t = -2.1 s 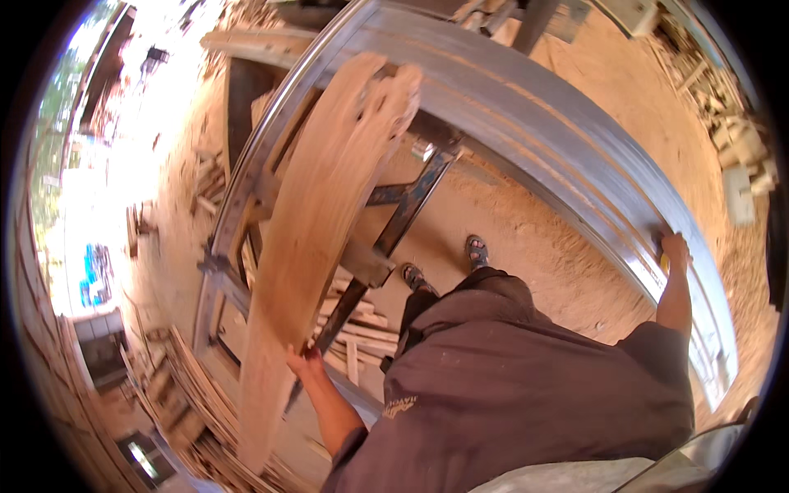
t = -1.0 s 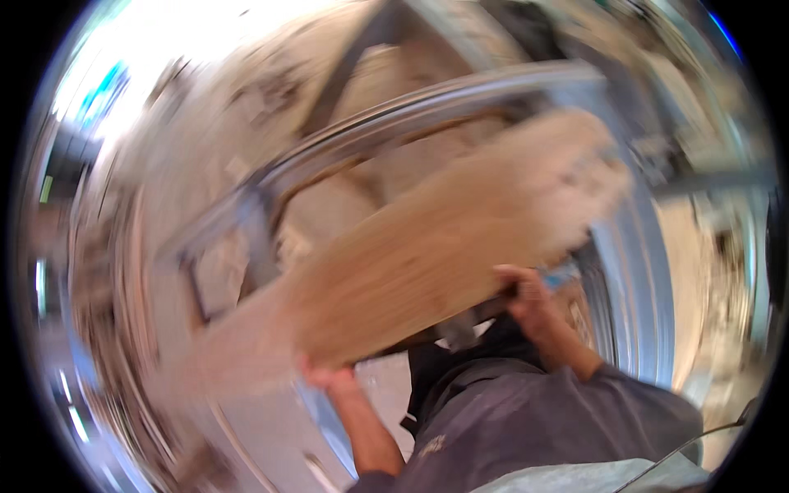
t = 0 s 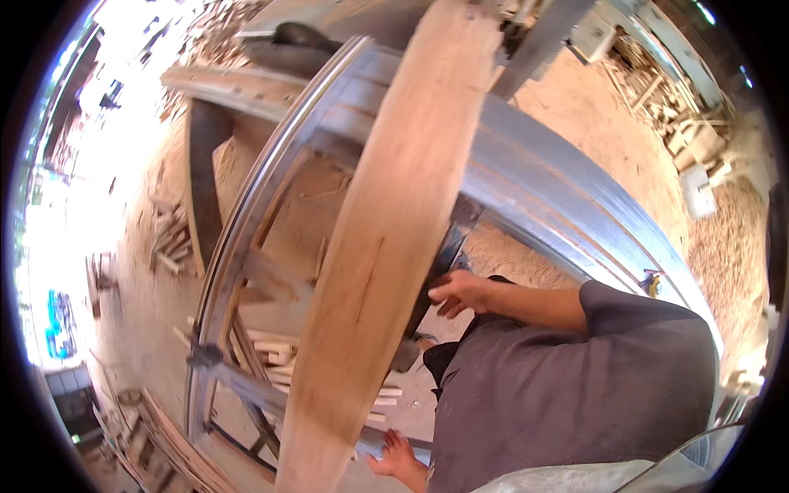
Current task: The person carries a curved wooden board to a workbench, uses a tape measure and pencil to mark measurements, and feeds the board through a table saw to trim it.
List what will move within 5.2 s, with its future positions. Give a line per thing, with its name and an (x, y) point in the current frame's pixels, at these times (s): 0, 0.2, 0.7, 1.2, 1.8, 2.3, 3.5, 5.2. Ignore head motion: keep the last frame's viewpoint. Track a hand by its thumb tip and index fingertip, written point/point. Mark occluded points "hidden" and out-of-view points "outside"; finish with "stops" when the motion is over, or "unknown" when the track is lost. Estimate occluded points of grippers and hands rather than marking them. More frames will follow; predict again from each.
long wooden board: (376, 253) (369, 291) (375, 254) (334, 236) (330, 255) (342, 259) (328, 204) (352, 135)
metal sliding saw table with fence: (542, 191) (542, 191) (542, 191) (542, 191) (542, 191) (542, 191) (542, 191) (532, 134)
dark metal fence flip stop: (203, 356) (203, 356) (203, 356) (203, 356) (203, 356) (186, 337) (173, 334) (173, 334)
left hand: (364, 453)/(382, 438) (354, 450)/(372, 425) (329, 425)/(332, 402) (307, 402)/(321, 388) (304, 383)/(303, 383) (198, 338)/(204, 345) (204, 269)/(212, 281) (261, 348)/(265, 338)
right hand: (431, 290)/(431, 293) (422, 279)/(418, 283) (404, 290)/(400, 277) (408, 248)/(403, 252) (388, 204)/(379, 206) (399, 204)/(389, 198) (348, 232)/(344, 231) (377, 121)/(372, 97)

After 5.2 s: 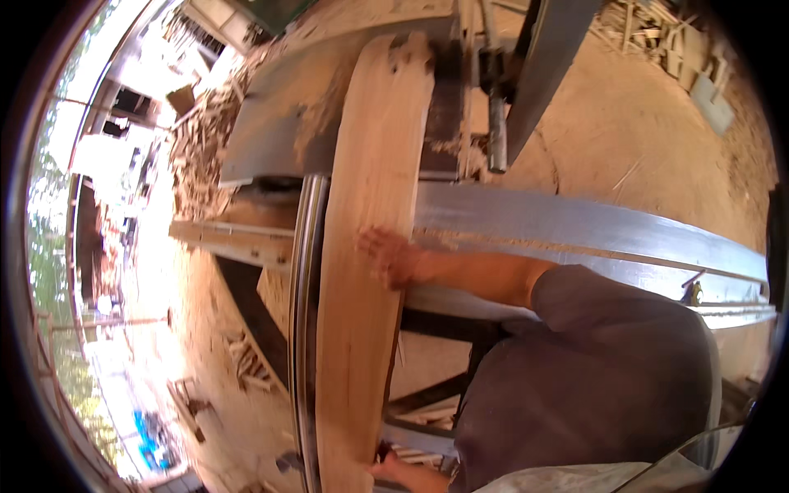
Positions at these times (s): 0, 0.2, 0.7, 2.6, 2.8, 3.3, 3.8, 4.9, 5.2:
long wooden board: (364, 277) (366, 268) (359, 288) (348, 323) (344, 297) (347, 291) (351, 283) (355, 304) (343, 303)
metal sliding saw table with fence: (530, 234) (531, 229) (479, 230) (467, 253) (466, 260) (476, 228) (469, 230) (472, 246) (468, 234)
left hand: (357, 459)/(358, 448) (345, 454)/(348, 441) (343, 460)/(345, 445) (347, 446)/(347, 433) (339, 449)/(340, 434) stops
right hand: (377, 270)/(361, 245) (375, 264)/(358, 240) (365, 259)/(350, 239) (381, 211)/(366, 207) (359, 239)/(346, 225) (358, 246)/(344, 230) (365, 255)/(355, 241) (377, 330)/(371, 322) (350, 266)/(338, 242)

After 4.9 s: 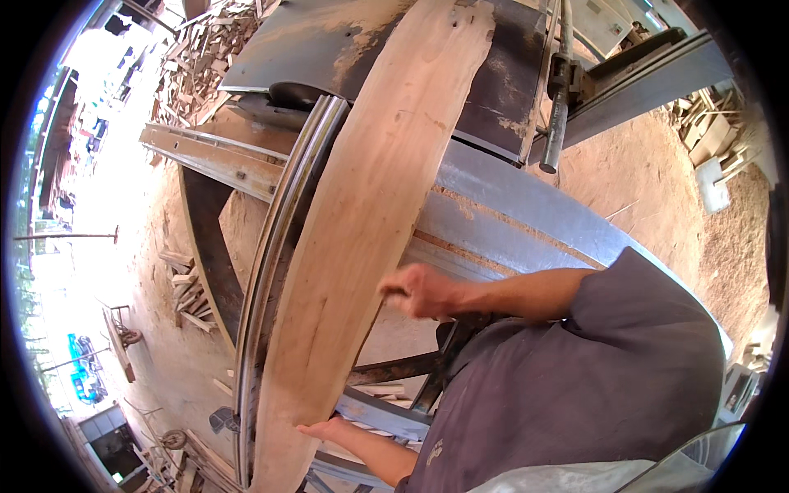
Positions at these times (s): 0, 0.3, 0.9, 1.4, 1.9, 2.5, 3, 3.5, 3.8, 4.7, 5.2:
long wooden board: (341, 259) (343, 256) (309, 241) (286, 224) (269, 222) (252, 236) (263, 222) (274, 227) (276, 236) (285, 232) (291, 275)
short knotty wood offcut: hidden hidden hidden hidden hidden (351, 36) (351, 36) (349, 43) (351, 46) (476, 47) (478, 51)
metal sliding saw table with fence: (505, 232) (514, 220) (492, 200) (480, 194) (474, 193) (468, 193) (452, 207) (452, 207) (452, 207) (483, 232) (481, 242)
left hand: (295, 425)/(297, 406) (292, 420)/(297, 404) (268, 402)/(277, 391) (247, 387)/(260, 380) (232, 376)/(244, 368) (219, 368)/(231, 365) (223, 356)/(232, 356) (228, 353)/(237, 354) (230, 372)/(234, 372) (279, 356)/(275, 357) (345, 425)/(337, 426)
right hand: (394, 299)/(386, 288) (376, 216)/(370, 184) (337, 200)/(330, 170) (305, 189)/(302, 158) (289, 181)/(286, 153) (293, 193)/(284, 177) (448, 66)/(449, 65) (330, 33)/(322, 29) (319, 41)/(315, 37) (540, 95)/(548, 76) (535, 75)/(534, 83)

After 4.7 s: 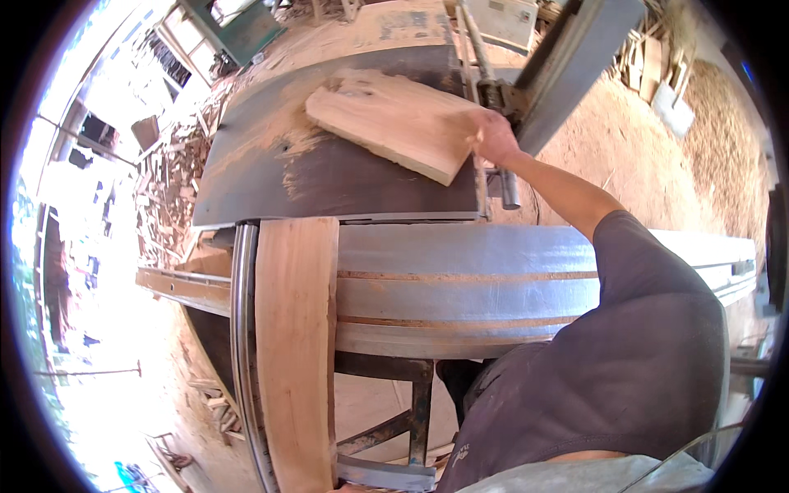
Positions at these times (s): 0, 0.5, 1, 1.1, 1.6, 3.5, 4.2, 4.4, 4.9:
long wooden board: (296, 357) (316, 393) stops
short knotty wood offcut: (394, 121) (398, 123) (414, 130) (431, 138) (550, 297) (697, 329) (697, 329) (697, 329) hidden
metal sliding saw table with fence: (475, 286) (476, 297) (491, 292) (496, 287) (486, 202) stops
left hand: (331, 462)/(328, 463) outside (445, 489)/outside (448, 466)/(435, 469) (497, 354)/(502, 336) (646, 402)/(645, 394) (522, 442)/(516, 443) (521, 420)/(507, 412) (483, 454)/(469, 450)
right hand: (471, 138)/(470, 115) (459, 119)/(462, 126) (470, 134)/(472, 139) (485, 148)/(484, 151) (591, 350)/(586, 339) (646, 419)/(646, 418) (660, 360)/(658, 353) (654, 355)/(653, 344) (643, 293)/(644, 278)

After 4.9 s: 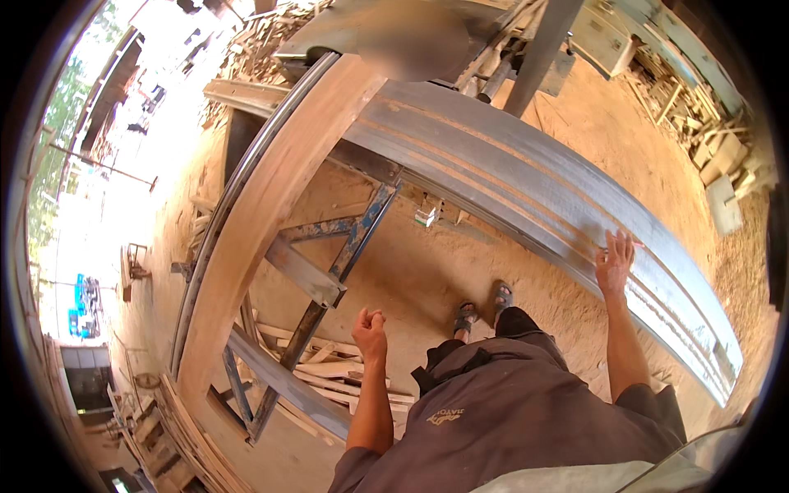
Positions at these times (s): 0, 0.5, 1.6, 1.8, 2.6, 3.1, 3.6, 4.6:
long wooden board: (253, 222) (253, 222) (224, 228) (235, 257) (253, 249) (262, 235) (268, 189) (270, 267)
left hand: (377, 314)/(369, 306) (379, 323)/(368, 320) (240, 286)/(246, 286) (244, 282)/(247, 282) (253, 327)/(256, 322) (253, 329)/(259, 324) (255, 336)/(270, 324) (269, 351)/(282, 341)
right hand: (604, 253)/(608, 236) (661, 275)/(666, 261) (319, 165)/(319, 166) (331, 165)/(331, 162) (362, 231)/(360, 229) (381, 258)/(381, 254) (287, 224)/(293, 224) (286, 288)/(294, 274)

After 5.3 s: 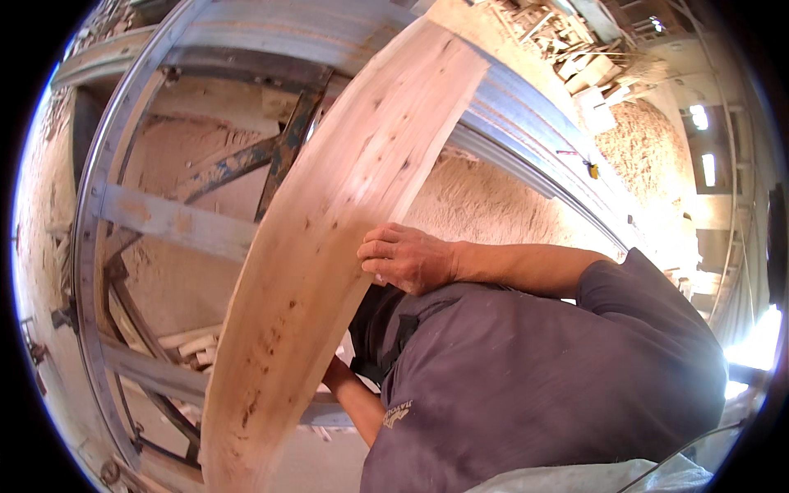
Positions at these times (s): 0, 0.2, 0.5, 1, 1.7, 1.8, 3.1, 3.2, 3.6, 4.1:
long wooden board: (308, 265) (313, 243) (373, 197) (546, 103) (546, 103) (546, 103) (546, 103) (546, 103) (263, 298) (249, 324)
yellow tape measure: (593, 170) (593, 170) (593, 170) (602, 170) (636, 205) (636, 205) hidden hidden hidden hidden
left hand: (291, 352)/(296, 336) (290, 345)/(295, 330) (298, 338)/(306, 325) (363, 320)/(358, 322) (421, 270)/(404, 269) (425, 267)/(408, 266) (483, 283)/(468, 280) (454, 301)/(441, 291) (279, 362)/(268, 340) (264, 379)/(251, 358)
right hand: (386, 273)/(372, 268) (399, 254)/(384, 244) (483, 191)/(479, 173) (574, 170)/(577, 157) (551, 164)/(556, 157) (553, 167)/(558, 161) (582, 143)/(582, 138) (557, 124)/(555, 118) (356, 74)/(344, 69) (282, 105)/(302, 98)

